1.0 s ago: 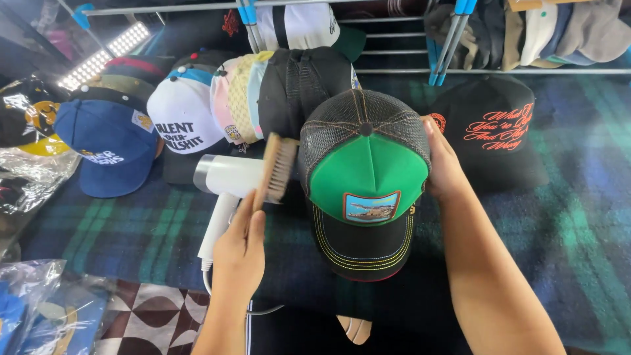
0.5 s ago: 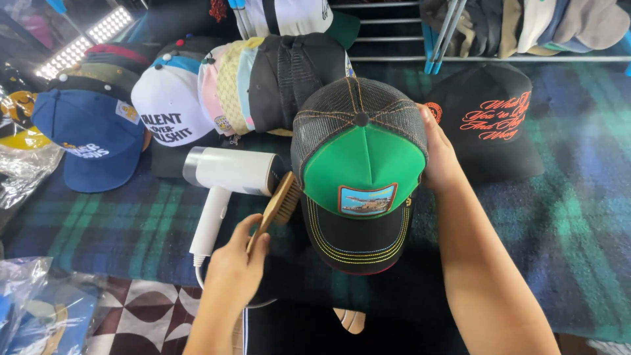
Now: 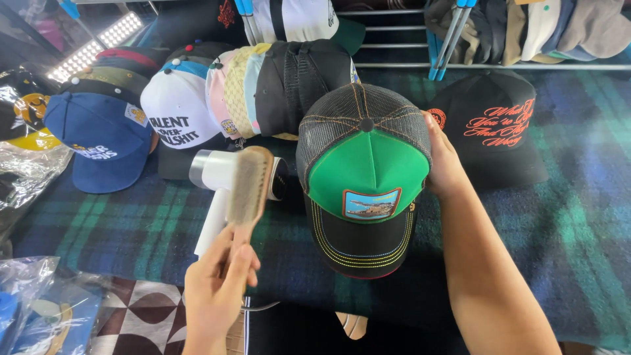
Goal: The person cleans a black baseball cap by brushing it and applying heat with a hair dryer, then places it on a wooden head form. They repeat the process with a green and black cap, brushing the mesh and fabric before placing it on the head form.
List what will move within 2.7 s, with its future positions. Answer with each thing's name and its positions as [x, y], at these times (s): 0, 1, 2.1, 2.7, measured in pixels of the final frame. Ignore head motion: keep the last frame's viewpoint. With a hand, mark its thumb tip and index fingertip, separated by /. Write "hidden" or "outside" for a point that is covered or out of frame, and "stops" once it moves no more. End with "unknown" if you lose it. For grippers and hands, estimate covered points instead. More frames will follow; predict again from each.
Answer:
wooden brush: [244, 212] [472, 224] stops
green and black trucker cap: [364, 179] [361, 181] [391, 33] [386, 20]
left hand: [252, 251]/[255, 240] [301, 244]/[279, 192] [343, 17]/[338, 1] [323, 8]/outside
right hand: [430, 115]/[407, 112] [417, 207]/[433, 102] [454, 88]/[457, 77] [453, 92]/[452, 74]

